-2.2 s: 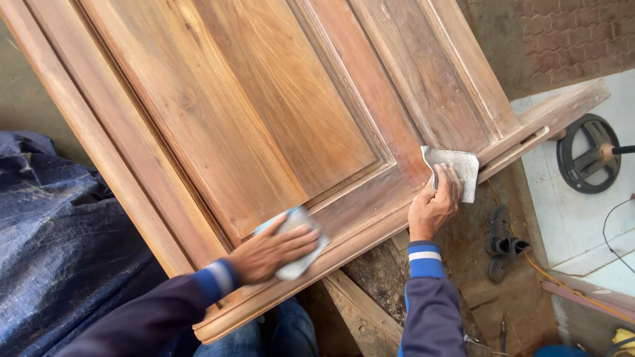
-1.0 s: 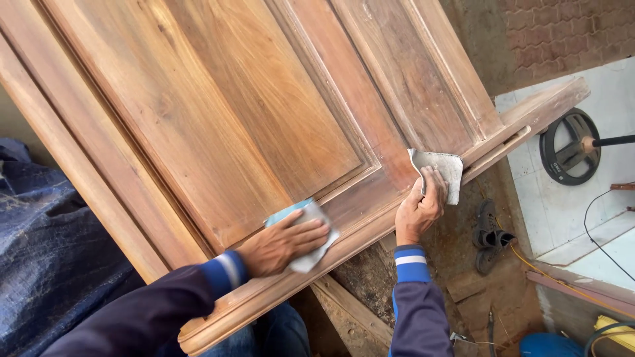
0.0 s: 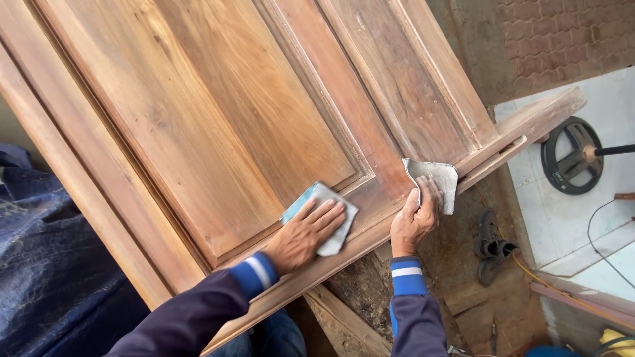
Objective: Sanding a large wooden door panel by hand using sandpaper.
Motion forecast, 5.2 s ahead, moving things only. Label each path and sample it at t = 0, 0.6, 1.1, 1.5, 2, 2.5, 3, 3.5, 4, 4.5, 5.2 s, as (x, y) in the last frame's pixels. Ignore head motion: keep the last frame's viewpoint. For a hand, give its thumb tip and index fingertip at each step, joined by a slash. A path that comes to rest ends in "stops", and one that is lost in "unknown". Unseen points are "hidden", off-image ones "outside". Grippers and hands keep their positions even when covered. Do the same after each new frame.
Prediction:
folded sandpaper with blue edge: (321, 216) (341, 203) (161, 332) (155, 335) (144, 335) (141, 337) (149, 332) (153, 330) (150, 330) (152, 327) (158, 326)
curled gray-white sandpaper: (432, 182) (427, 186) (248, 255) (340, 207) (268, 231) (233, 254) (238, 253) (240, 253) (221, 273) (219, 280) (298, 232)
left hand: (325, 235)/(345, 210) (344, 222)/(362, 192) (170, 354)/(175, 310) (167, 356)/(167, 315) outside/(158, 315) outside/(154, 316) outside/(162, 312) (162, 355)/(166, 309) (161, 356)/(165, 308) (163, 355)/(164, 307) (168, 349)/(170, 306)
right hand: (417, 187)/(420, 177) (413, 190)/(416, 181) (246, 273)/(232, 259) (324, 211)/(321, 216) (257, 242)/(257, 235) (233, 273)/(228, 260) (227, 265)/(225, 245) (232, 266)/(229, 253) (214, 283)/(212, 278) (211, 288)/(215, 296) (298, 244)/(298, 238)

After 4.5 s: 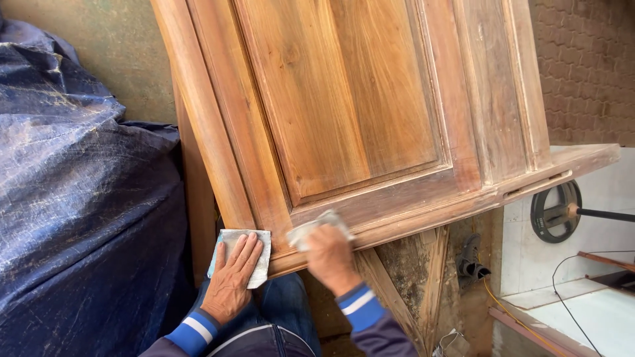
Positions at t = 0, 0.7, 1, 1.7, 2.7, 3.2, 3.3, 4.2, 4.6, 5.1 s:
folded sandpaper with blue edge: (242, 256) (246, 257) (247, 258) (241, 255) (223, 262) (222, 263) (222, 261) (224, 253) stops
curled gray-white sandpaper: (319, 231) (388, 211) (348, 224) (341, 214) (252, 154) (242, 74) (262, 113) (278, 235) (259, 190) (323, 227)
left hand: (245, 283)/(259, 241) (248, 280)/(261, 242) (249, 278)/(263, 243) (245, 277)/(258, 242) (231, 282)/(229, 245) (235, 280)/(229, 248) (236, 277)/(229, 245) (235, 271)/(228, 237) stops
right hand: (311, 236)/(312, 244) (386, 221)/(387, 216) (347, 233)/(348, 238) (334, 225)/(330, 210) (246, 164)/(238, 159) (241, 93)/(232, 88) (257, 141)/(257, 133) (267, 245)/(262, 236) (257, 205)/(251, 197) (314, 239)/(308, 242)

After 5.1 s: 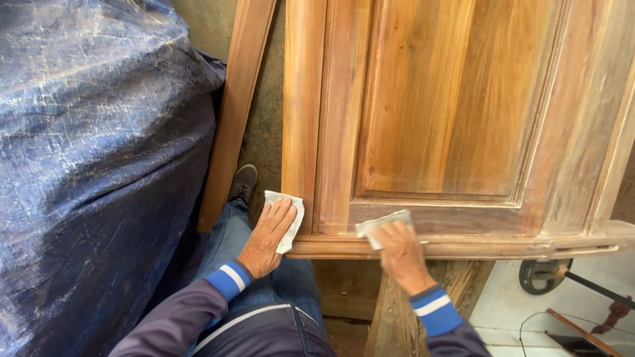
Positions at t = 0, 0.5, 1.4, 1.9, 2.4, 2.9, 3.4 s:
folded sandpaper with blue edge: (283, 220) (282, 220) (280, 219) (323, 169) (325, 193) (312, 237) (339, 210)
curled gray-white sandpaper: (385, 228) (328, 229) (324, 228) (462, 238) (460, 237) (459, 237) (461, 244)
left hand: (284, 239)/(294, 207) (283, 240)/(294, 207) (281, 239)/(292, 208) (318, 197)/(344, 164) (316, 216)/(349, 188) (303, 257)/(332, 228) (326, 224)/(351, 197)
right hand: (372, 237)/(364, 237) (326, 234)/(316, 236) (306, 240)/(308, 243) (447, 239)/(449, 234) (446, 234)/(448, 232) (443, 234)/(445, 230) (441, 241)/(444, 237)

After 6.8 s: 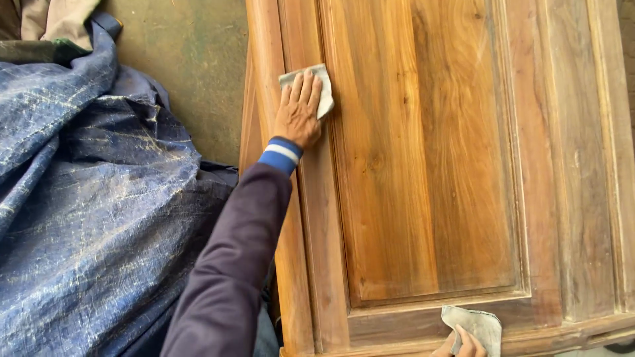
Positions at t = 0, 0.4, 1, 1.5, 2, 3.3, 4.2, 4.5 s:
folded sandpaper with blue edge: (308, 92) (335, 306) outside outside (312, 354) (312, 336) (434, 323) (405, 326)
curled gray-white sandpaper: (473, 329) (474, 327) (467, 318) (501, 317) (448, 314) (416, 313) (565, 322) (567, 329)
left hand: (316, 114)/(316, 78) (325, 325)/(348, 298) outside/(351, 351) outside/(340, 347) outside/(326, 341) outside/(324, 323) (418, 342)/(453, 332) (390, 331)/(422, 338)
right hand: (457, 326)/(457, 329) (455, 325)/(455, 322) (442, 314)/(447, 309) (482, 310)/(477, 306) (430, 318)/(428, 303) (413, 322)/(411, 327) (549, 316)/(550, 315) (551, 321)/(555, 318)

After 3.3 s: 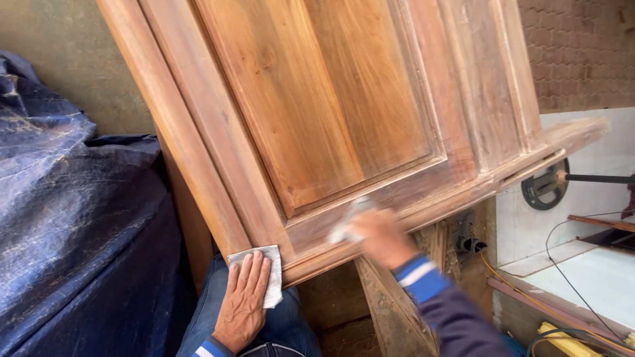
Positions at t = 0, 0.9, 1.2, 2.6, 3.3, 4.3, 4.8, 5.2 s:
folded sandpaper with blue edge: (256, 275) (369, 225) (346, 237) (447, 194) (401, 214) (301, 265) (239, 296) (240, 300)
curled gray-white sandpaper: (352, 221) (484, 188) (484, 193) (489, 192) (487, 192) (486, 190) (376, 221) (322, 258)
left hand: (259, 296)/(264, 259) (359, 246)/(387, 226) (333, 247)/(364, 243) (439, 213)/(462, 197) (398, 226)/(422, 213) (294, 285)/(319, 256) (238, 320)/(254, 284) (235, 323)/(253, 284)
right hand: (352, 231)/(350, 236) (470, 189)/(472, 187) (471, 191)/(474, 187) (479, 194)/(480, 190) (478, 193)/(476, 190) (469, 188)/(471, 186) (367, 227)/(363, 228) (313, 273)/(309, 271)

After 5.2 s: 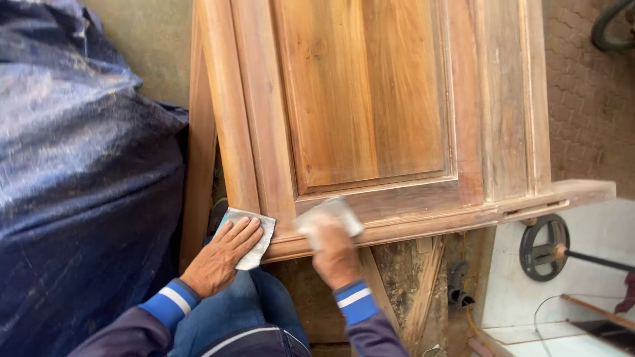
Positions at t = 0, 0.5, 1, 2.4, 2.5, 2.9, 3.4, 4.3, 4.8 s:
folded sandpaper with blue edge: (245, 236) (247, 238) (241, 231) (294, 212) (333, 205) (348, 210) (348, 204) (272, 239) (270, 242)
curled gray-white sandpaper: (330, 221) (335, 214) (354, 201) (458, 186) (460, 188) (459, 189) (456, 190) (425, 182) (448, 184)
left hand: (234, 257)/(262, 225) (238, 259)/(261, 226) (237, 252)/(258, 220) (287, 227)/(310, 208) (322, 218)/(349, 200) (339, 221)/(364, 204) (347, 231)/(358, 189) (273, 256)/(283, 224) (269, 261)/(280, 228)
right hand: (319, 233)/(315, 231) (326, 222)/(325, 215) (346, 207)/(339, 197) (441, 185)/(445, 181) (443, 186)/(448, 183) (444, 188)/(448, 184) (444, 190)/(446, 186) (410, 185)/(407, 194) (428, 186)/(424, 189)

